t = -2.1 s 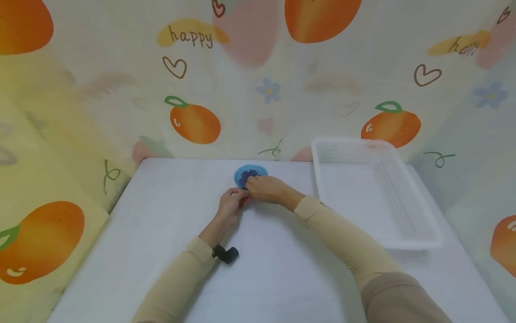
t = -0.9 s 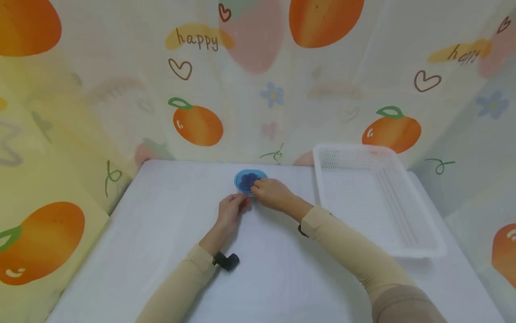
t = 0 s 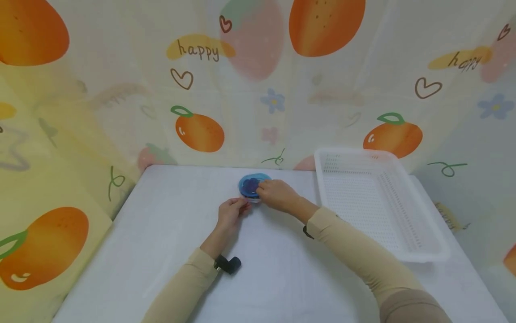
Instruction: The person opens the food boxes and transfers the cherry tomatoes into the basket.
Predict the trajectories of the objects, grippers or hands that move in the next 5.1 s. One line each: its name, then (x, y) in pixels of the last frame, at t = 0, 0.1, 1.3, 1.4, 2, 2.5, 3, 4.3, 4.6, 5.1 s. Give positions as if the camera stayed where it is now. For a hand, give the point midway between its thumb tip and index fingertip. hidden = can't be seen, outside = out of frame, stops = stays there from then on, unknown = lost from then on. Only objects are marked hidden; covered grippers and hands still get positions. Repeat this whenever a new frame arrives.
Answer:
blue plastic lid: (255, 185) (255, 184) (265, 175) (267, 175) (281, 175) (290, 185) (288, 190) (288, 185) (288, 189) (288, 193)
right hand: (257, 193) (257, 192) (266, 172) (267, 171) (279, 169) (284, 180) (281, 183) (285, 174) (285, 177) (284, 180)

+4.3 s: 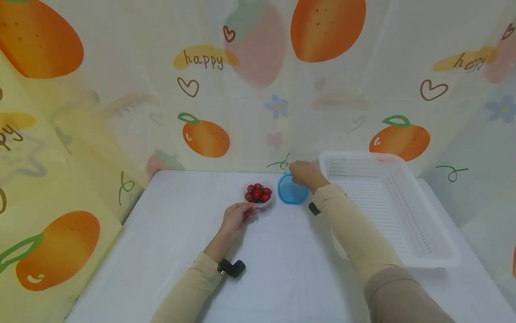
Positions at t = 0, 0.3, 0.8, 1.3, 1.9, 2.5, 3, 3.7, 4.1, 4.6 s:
blue plastic lid: (293, 188) (292, 193) (292, 196) stops
right hand: (290, 177) (290, 180) (289, 184) (291, 185) (290, 184) (276, 181) (267, 183) (252, 193) (250, 196) (249, 199)

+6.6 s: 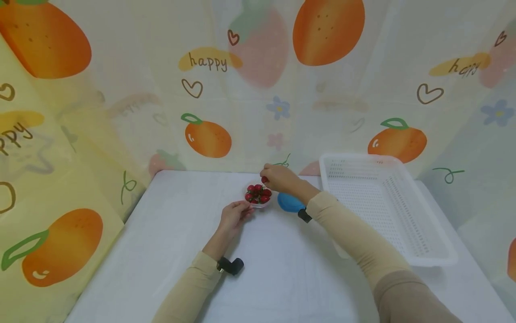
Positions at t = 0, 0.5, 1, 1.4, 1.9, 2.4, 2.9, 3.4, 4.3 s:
red cherry tomato: (264, 179) (281, 166) (300, 156) (317, 153) (336, 161) (334, 175) (331, 179) stops
right hand: (259, 180) (275, 169) (293, 159) (311, 155) (328, 163) (327, 177) (324, 181) (325, 179) (311, 157)

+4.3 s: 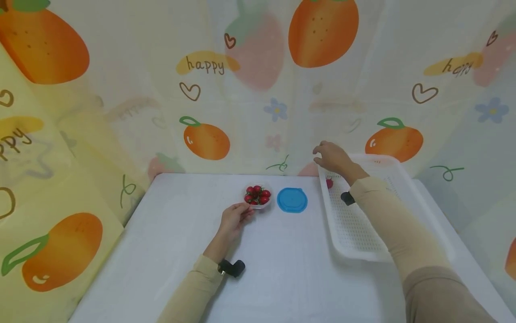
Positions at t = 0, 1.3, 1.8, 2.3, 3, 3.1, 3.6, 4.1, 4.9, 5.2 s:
right hand: (309, 158) (252, 185) (246, 191) (245, 192) (245, 192) (246, 192) (246, 189) (250, 188) stops

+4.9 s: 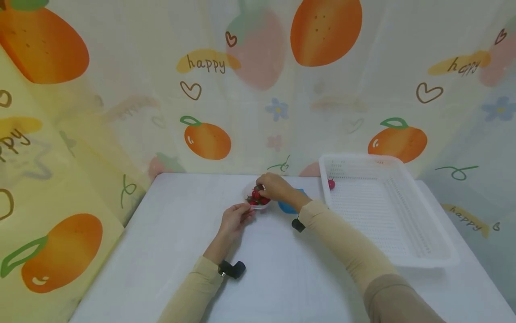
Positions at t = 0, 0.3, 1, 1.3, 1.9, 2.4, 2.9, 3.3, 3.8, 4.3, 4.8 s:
red cherry tomato: (260, 188) (258, 187) (255, 193) (260, 185) (278, 173) (302, 160) (321, 156) (335, 158) (340, 165) (340, 170) (341, 175)
right hand: (254, 190) (252, 189) (250, 194) (254, 187) (269, 176) (291, 162) (310, 159) (324, 162) (330, 169) (330, 175) (332, 179)

